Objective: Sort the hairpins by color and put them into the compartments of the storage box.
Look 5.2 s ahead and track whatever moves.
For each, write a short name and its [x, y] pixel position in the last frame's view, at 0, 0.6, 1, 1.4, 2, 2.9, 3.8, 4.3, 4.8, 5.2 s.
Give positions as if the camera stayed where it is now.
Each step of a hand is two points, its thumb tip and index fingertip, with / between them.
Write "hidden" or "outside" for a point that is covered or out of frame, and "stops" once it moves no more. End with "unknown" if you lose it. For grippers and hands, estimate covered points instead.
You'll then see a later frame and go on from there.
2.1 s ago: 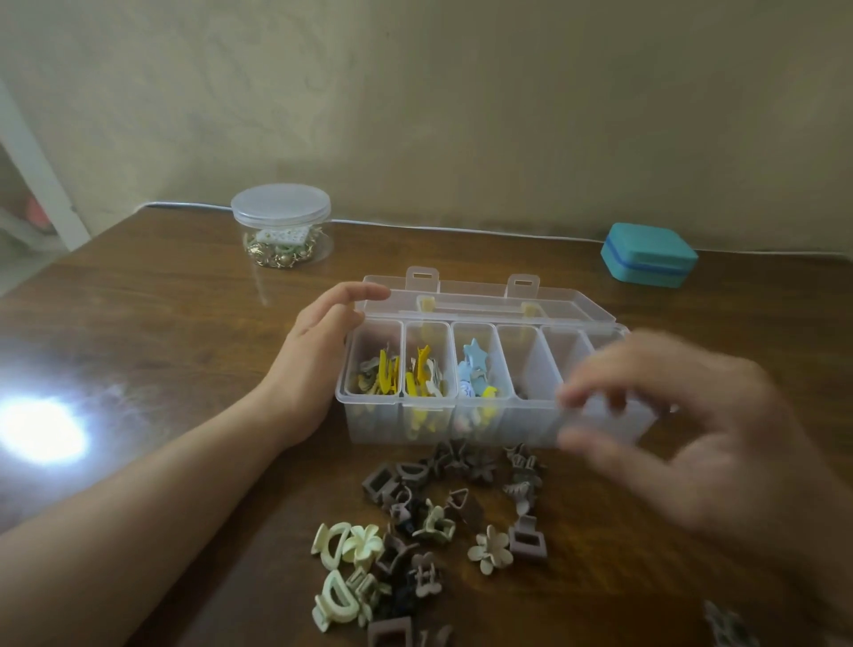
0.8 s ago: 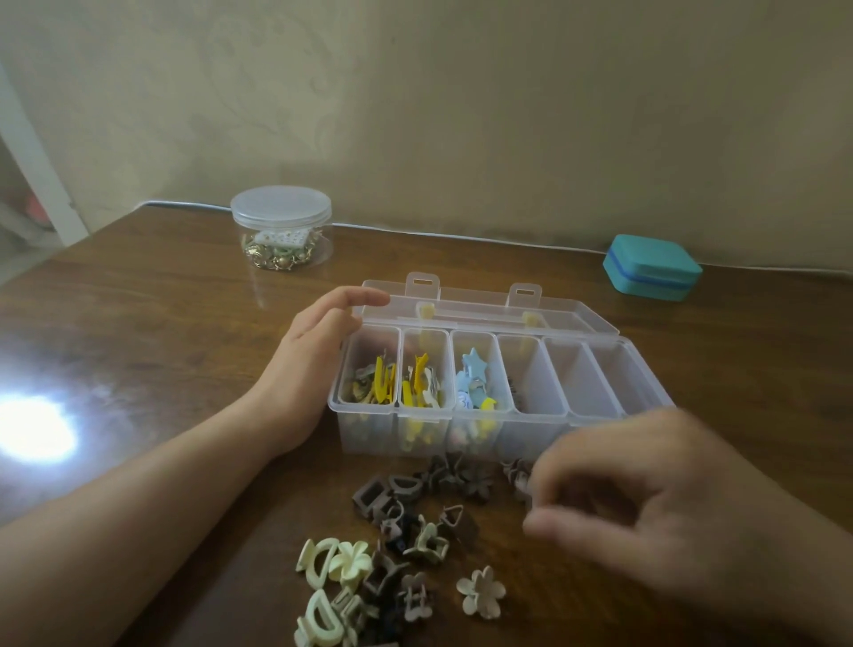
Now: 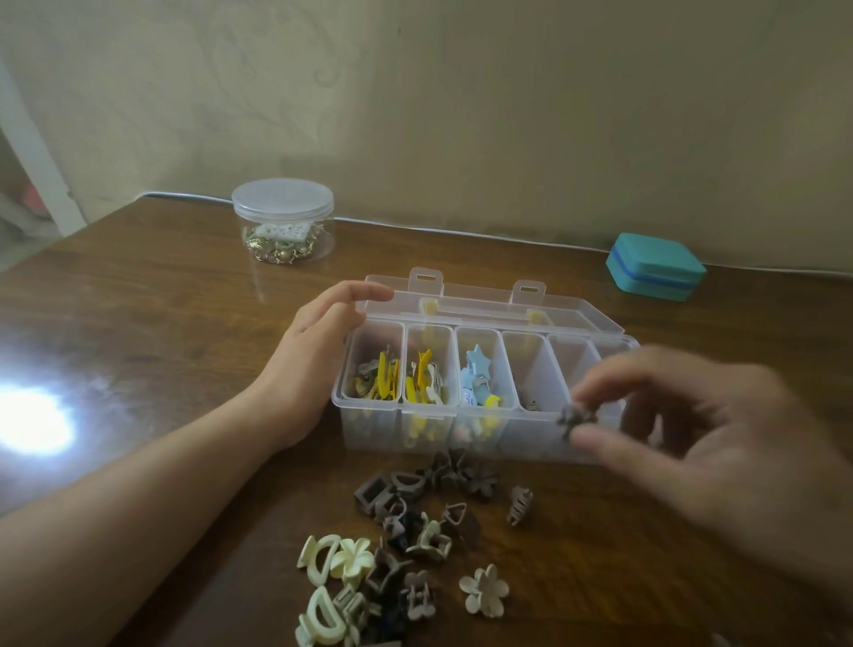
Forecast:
bunch of dark brown hair clips: [471, 475] [471, 475] [471, 475] [465, 474] [583, 383] hidden hidden hidden hidden hidden
right hand: [570, 452]/[556, 410] [522, 525]/[505, 512] [546, 413]/[544, 391] [477, 515]/[475, 494] [598, 407]/[574, 374] [582, 390]/[566, 363] unknown

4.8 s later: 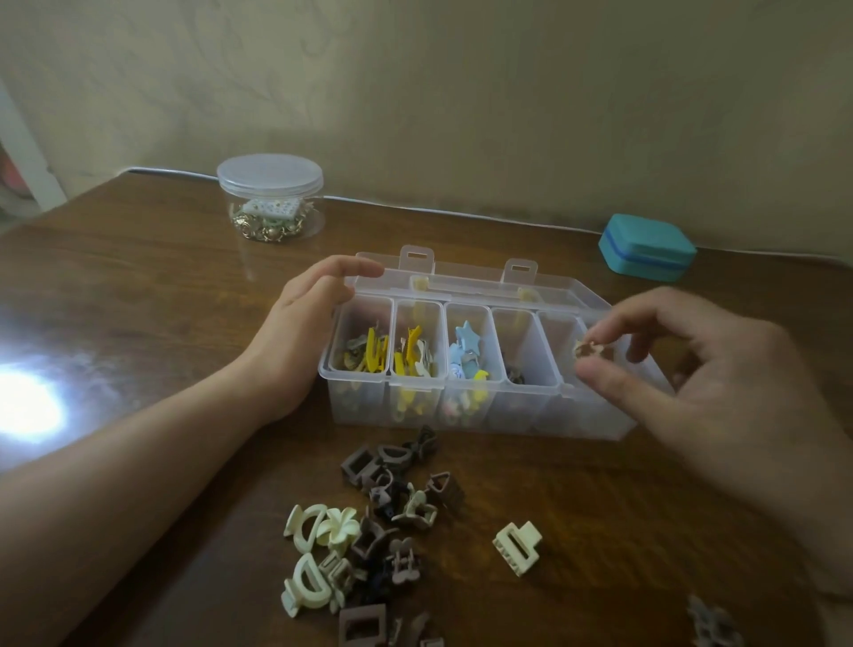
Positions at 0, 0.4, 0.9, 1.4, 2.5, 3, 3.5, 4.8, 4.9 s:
cream rectangular hair clip: [517, 547] [520, 553] [557, 355] [557, 355] [557, 355] hidden hidden hidden hidden
grey flower hair clip: [713, 622] [713, 622] [713, 622] [709, 592] [573, 374] hidden hidden hidden hidden
brown triangular hair clip: [444, 490] [444, 490] [444, 490] [444, 490] [444, 490] [444, 490] [633, 315] hidden hidden

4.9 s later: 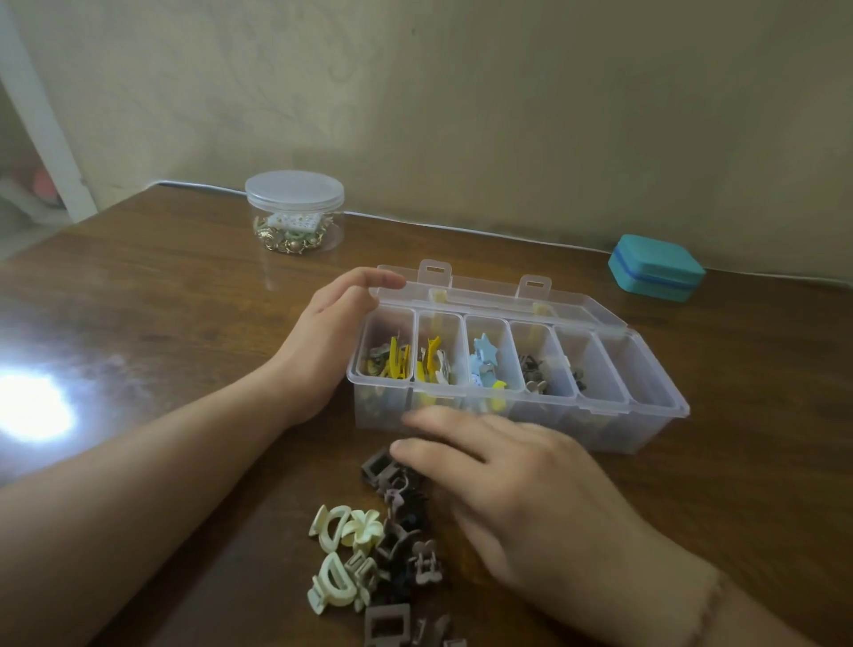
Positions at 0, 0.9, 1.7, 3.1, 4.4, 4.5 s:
brown D-shaped hair clip: [426, 452] [547, 352] hidden hidden hidden hidden
small dark brown claw clip: [455, 451] [455, 451] [482, 467] hidden hidden hidden
right hand: [445, 487]/[394, 438] [537, 376]/[544, 354] [481, 475]/[455, 456] [588, 339]/[586, 324] [635, 320]/[635, 314] [574, 363]/[570, 344]

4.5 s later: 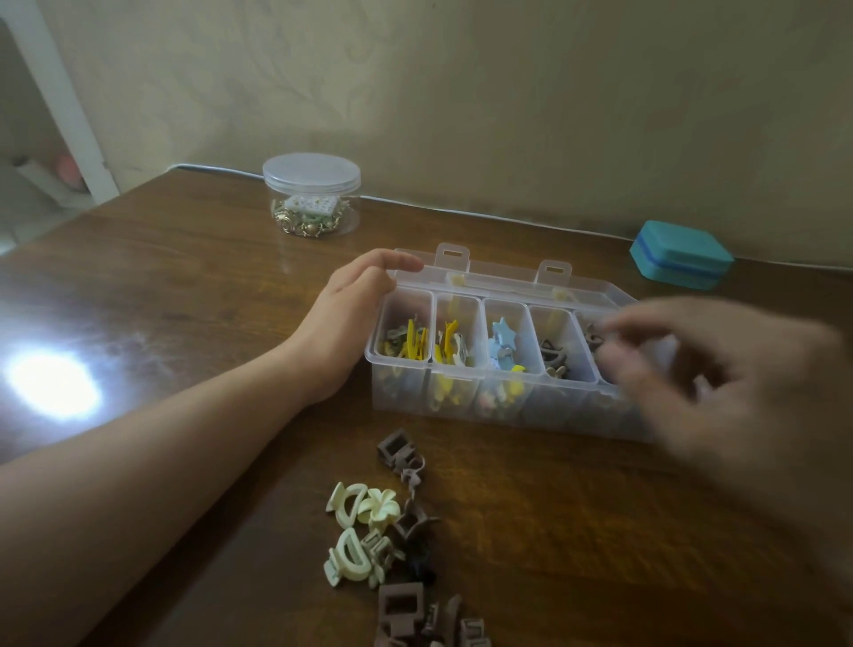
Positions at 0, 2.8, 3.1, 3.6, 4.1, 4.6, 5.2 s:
brown curved hair clip: [449, 616] [449, 616] [449, 616] [430, 604] hidden hidden hidden
right hand: [599, 346]/[595, 327] [585, 436]/[586, 442] [659, 335]/[666, 333] [421, 639]/[394, 585] [650, 329]/[660, 326] [421, 562]/[397, 520] [656, 322]/[658, 310]

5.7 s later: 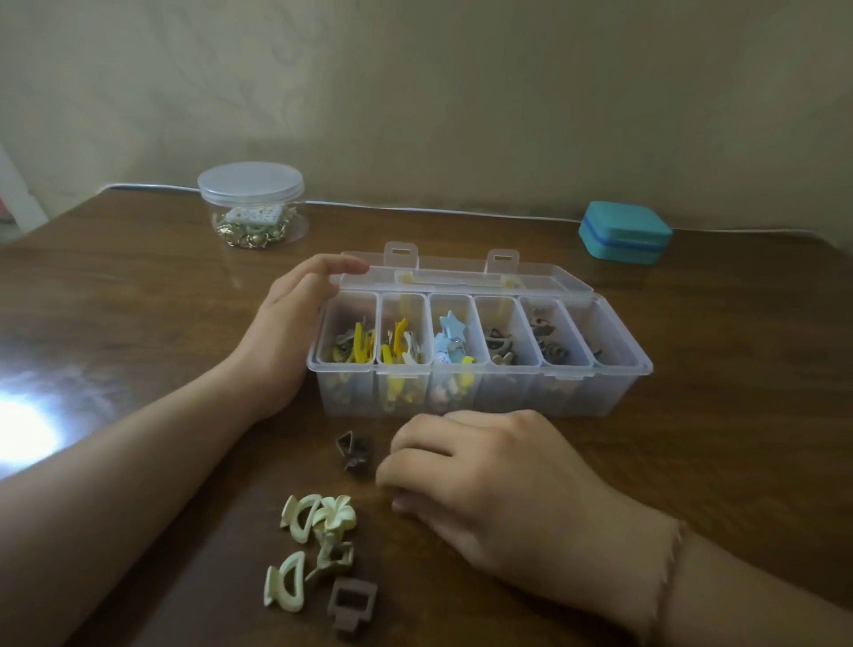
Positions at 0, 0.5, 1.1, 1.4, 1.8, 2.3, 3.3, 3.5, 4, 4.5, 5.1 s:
cream flower hair clip: [335, 515] [335, 515] [335, 515] [335, 515] [335, 515] [377, 526] [494, 323] stops
small dark brown square hair clip: [353, 451] [353, 451] [395, 472] [583, 287] hidden hidden hidden hidden hidden hidden hidden
olive flower hair clip: [332, 555] [332, 555] [332, 555] [332, 555] [332, 555] [332, 555] [332, 555] [332, 555] [332, 555] [600, 276] hidden
large brown square hair clip: [352, 603] [352, 603] [352, 603] [352, 603] [352, 603] [352, 603] [352, 603] [352, 603] [352, 603] [352, 603] [439, 497]
right hand: [392, 509]/[372, 487] [572, 302]/[573, 302] [413, 469]/[378, 456] [576, 294]/[568, 274] [416, 452]/[395, 411] [382, 546]/[355, 507] [346, 547]/[304, 551] [372, 535]/[349, 540] [502, 434]/[469, 406] [589, 297]/[584, 258] [361, 595]/[316, 588]

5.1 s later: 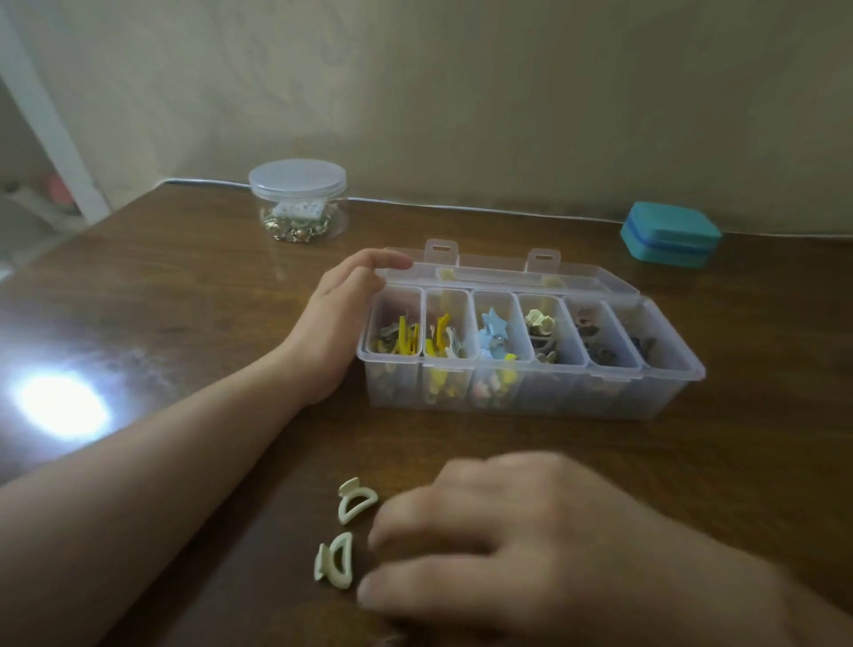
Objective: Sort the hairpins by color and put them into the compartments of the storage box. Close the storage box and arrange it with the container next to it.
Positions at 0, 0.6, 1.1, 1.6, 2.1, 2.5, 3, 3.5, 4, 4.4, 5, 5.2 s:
cream D-shaped hair clip: [356, 500] [356, 500] [356, 500] [356, 500] [356, 500] [395, 512] [594, 284] hidden hidden hidden hidden hidden
cream D-shaped hair clip: [335, 560] [335, 560] [335, 560] [335, 560] [335, 560] [335, 560] [335, 560] [335, 560] [575, 308] [592, 337] hidden hidden
large brown square hair clip: [486, 490] [569, 400] hidden hidden hidden hidden hidden hidden hidden hidden hidden hidden
reddish brown claw clip: hidden [462, 531] [462, 531] [605, 308] hidden hidden hidden hidden hidden hidden hidden hidden
left hand: [379, 275]/[416, 263] [384, 274]/[424, 263] [374, 278]/[417, 264] [380, 278]/[418, 264] [380, 279]/[422, 262] [383, 276]/[422, 259] [380, 281]/[420, 262] [378, 280]/[417, 263] [387, 277]/[387, 222] [392, 277]/[369, 216] [420, 314]/[398, 311] [447, 369]/[417, 311]
right hand: [414, 577]/[370, 566] [546, 426]/[517, 379] [520, 427]/[508, 381] [605, 317]/[601, 302] [504, 405]/[479, 360] [395, 533]/[396, 498] [598, 304]/[602, 290] [387, 530]/[345, 447] [580, 327]/[567, 281] [735, 218]/[672, 227] [638, 365]/[624, 333] [623, 399]/[615, 336]

